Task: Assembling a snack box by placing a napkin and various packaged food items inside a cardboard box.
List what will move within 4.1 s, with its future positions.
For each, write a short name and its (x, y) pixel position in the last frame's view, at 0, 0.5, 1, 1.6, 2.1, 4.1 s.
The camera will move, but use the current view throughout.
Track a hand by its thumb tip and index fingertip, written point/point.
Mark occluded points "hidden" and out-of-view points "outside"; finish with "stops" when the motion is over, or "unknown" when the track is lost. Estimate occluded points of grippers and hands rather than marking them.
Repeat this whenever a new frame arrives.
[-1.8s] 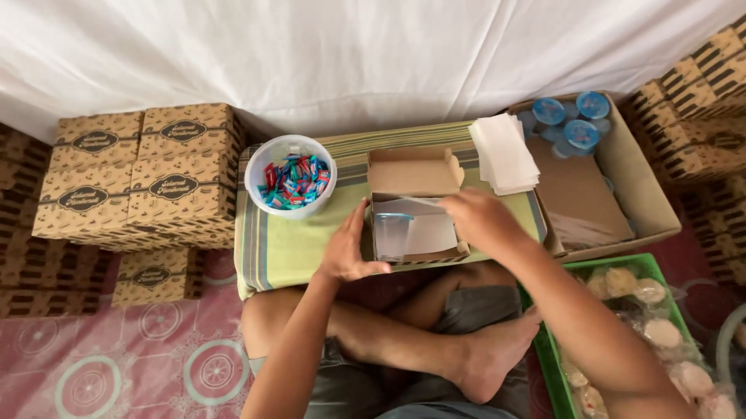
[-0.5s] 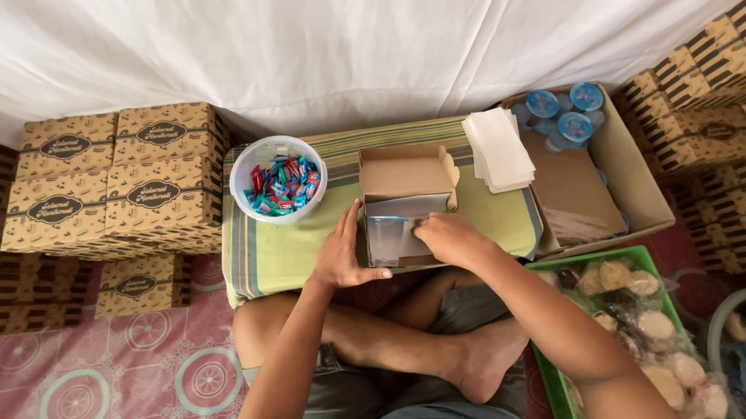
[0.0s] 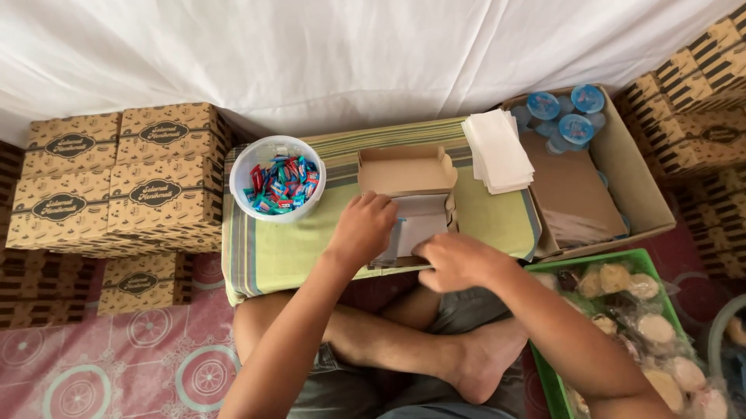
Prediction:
open cardboard snack box: (407, 216) (408, 216) (408, 216) (407, 214) (408, 213) (407, 195)
left hand: (389, 220)/(390, 210) (383, 212)/(381, 220) (382, 211)/(383, 220) (378, 212)/(373, 191) (401, 269)/(363, 215) (505, 356)/(506, 330)
right hand: (426, 269)/(431, 264) (421, 277)/(426, 269) (417, 247)/(421, 236) (448, 230)/(428, 203) (438, 246)/(451, 218) outside

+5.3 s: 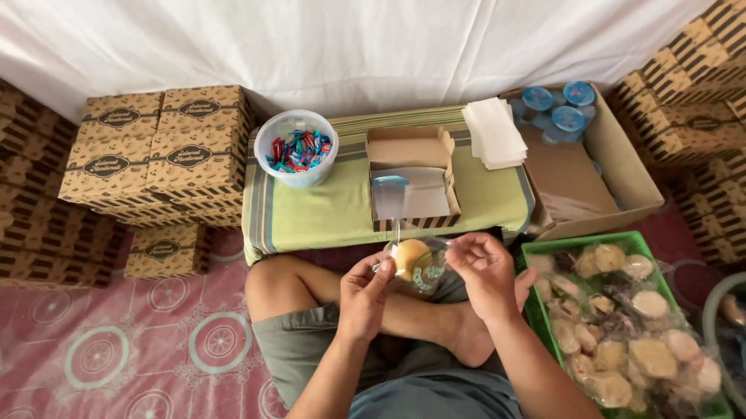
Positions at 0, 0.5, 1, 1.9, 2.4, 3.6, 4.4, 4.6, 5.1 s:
orange pastry in green-logo wrapper: (415, 262) (409, 261) (400, 258) (406, 268) (420, 290) (388, 269) (397, 287) (397, 284) (401, 279)
left hand: (386, 261)/(389, 253) (381, 270)/(376, 276) (361, 272)/(363, 270) (369, 272)/(377, 275) (408, 313)/(396, 259) (380, 279)/(375, 267) (357, 270)/(367, 269) (357, 267)/(365, 265) (355, 264)/(366, 267)
right hand: (448, 252)/(458, 241) (437, 266)/(438, 257) (439, 266)/(439, 258) (448, 256)/(440, 252) (428, 270)/(430, 282) (428, 269)/(429, 268) (429, 278)/(426, 253) (416, 277)/(409, 265) (433, 256)/(413, 260)

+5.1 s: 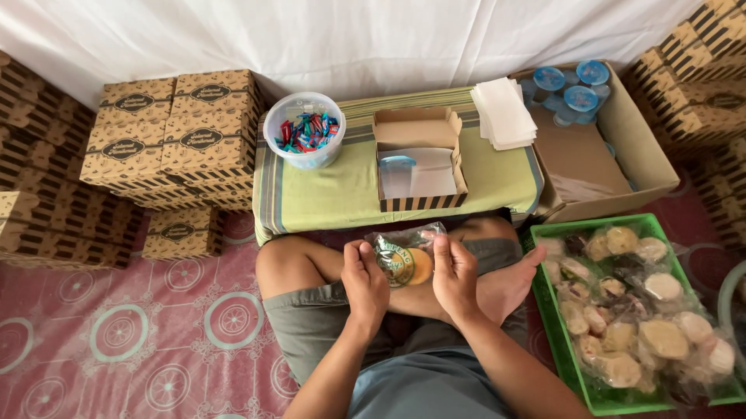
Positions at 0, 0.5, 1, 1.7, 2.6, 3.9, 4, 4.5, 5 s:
orange pastry in green-logo wrapper: (407, 260) (409, 257) (422, 222) (427, 170) (419, 181) (430, 185) (430, 185) (429, 178) (438, 185)
left hand: (362, 245)/(373, 249) (371, 245)/(385, 250) (388, 202)/(382, 198) (405, 153)/(395, 162) (406, 171)/(398, 159) (410, 194)/(413, 171) (412, 198)/(411, 171) (421, 191)/(414, 166) (404, 165)/(391, 139)
right hand: (439, 237)/(419, 241) (451, 232)/(437, 246) (460, 193)/(465, 199) (448, 152)/(452, 138) (431, 186)/(427, 169) (459, 187)/(447, 163) (461, 185)/(448, 163) (450, 181)/(447, 163) (464, 153)/(470, 137)

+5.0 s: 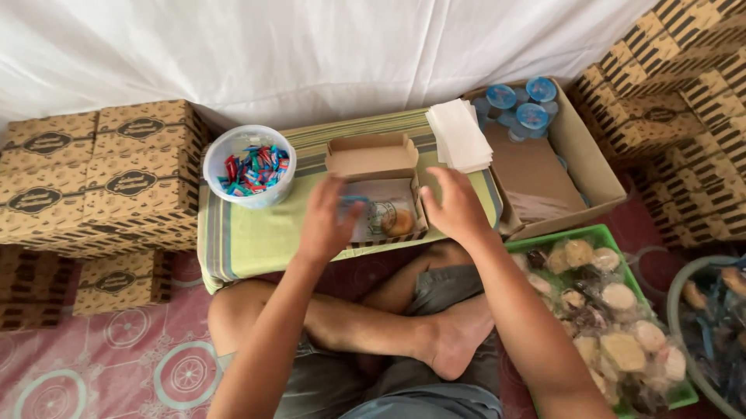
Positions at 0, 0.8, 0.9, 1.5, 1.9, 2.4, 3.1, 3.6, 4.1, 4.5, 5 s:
pale yellow cake in clear wrapper: (579, 251) (598, 262) (594, 262) (610, 260) (440, 317) (382, 315) (378, 350) (383, 361) (366, 357) (361, 358) (370, 342)
left hand: (361, 208)/(345, 182) (341, 313)/(325, 290) (345, 321)/(332, 298) (371, 336)/(363, 311) (417, 324)/(414, 295) (360, 314)/(360, 309) (350, 322)/(327, 281) (349, 327)/(315, 276) (341, 318)/(322, 300) (348, 321)/(338, 292) (331, 328)/(333, 316)
right hand: (422, 193)/(427, 176) (593, 268)/(615, 244) (583, 278)/(602, 255) (625, 281)/(629, 277) (474, 311)/(475, 288) (416, 297)/(415, 294) (403, 304)/(397, 304) (411, 299)/(403, 304) (405, 306)/(399, 310) (386, 328)/(385, 303) (402, 290)/(400, 291)

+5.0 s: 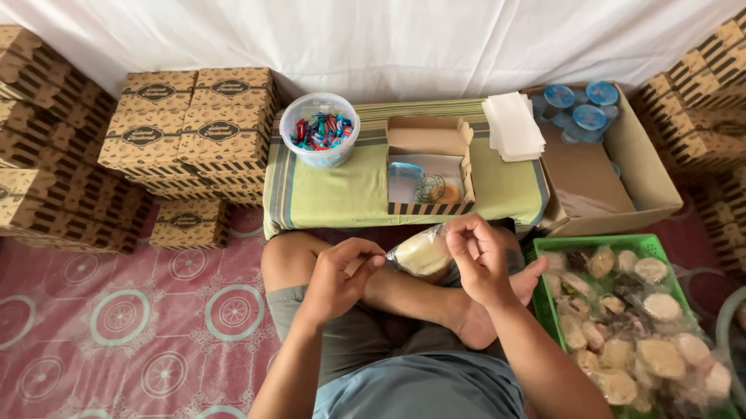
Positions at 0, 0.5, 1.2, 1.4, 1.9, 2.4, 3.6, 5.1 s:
pale yellow cake in clear wrapper: (422, 254) (392, 266) (402, 247) (402, 253) (406, 257) (398, 264) (399, 256) (393, 239)
left hand: (381, 260)/(383, 249) (369, 246)/(372, 249) (368, 244)/(369, 241) (366, 246)/(369, 237) (375, 251)/(377, 250) (391, 258)/(390, 256) (369, 249)/(367, 245) (365, 215)/(358, 201)
right hand: (448, 236)/(445, 238) (440, 247)/(432, 234) (440, 243)/(437, 245) (444, 241)/(438, 245) (447, 238)/(442, 243) (410, 251)/(403, 220) (388, 286)/(391, 259) (401, 276)/(414, 226)

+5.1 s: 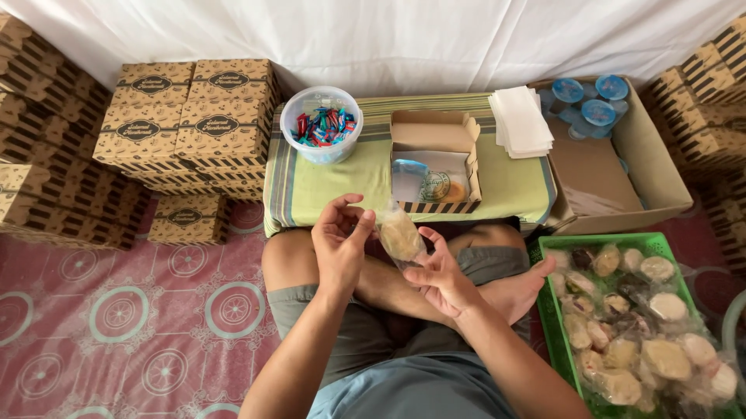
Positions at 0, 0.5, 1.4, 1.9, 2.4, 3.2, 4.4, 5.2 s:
pale yellow cake in clear wrapper: (399, 237) (403, 261) (414, 250) (415, 250) (413, 249) (427, 260) (423, 243) (426, 244)
left hand: (371, 212)/(363, 198) (390, 241)/(394, 229) (409, 249)/(404, 216) (409, 238)/(414, 235) (396, 239)/(402, 232) (416, 253)/(420, 247) (391, 233)/(369, 216) (392, 236)/(378, 220)
right hand: (406, 275)/(420, 224) (433, 248)/(416, 232) (435, 240)/(433, 238) (424, 249)/(425, 234) (441, 248)/(439, 244) (428, 248)/(436, 230) (464, 233)/(460, 234) (463, 231)/(482, 226)

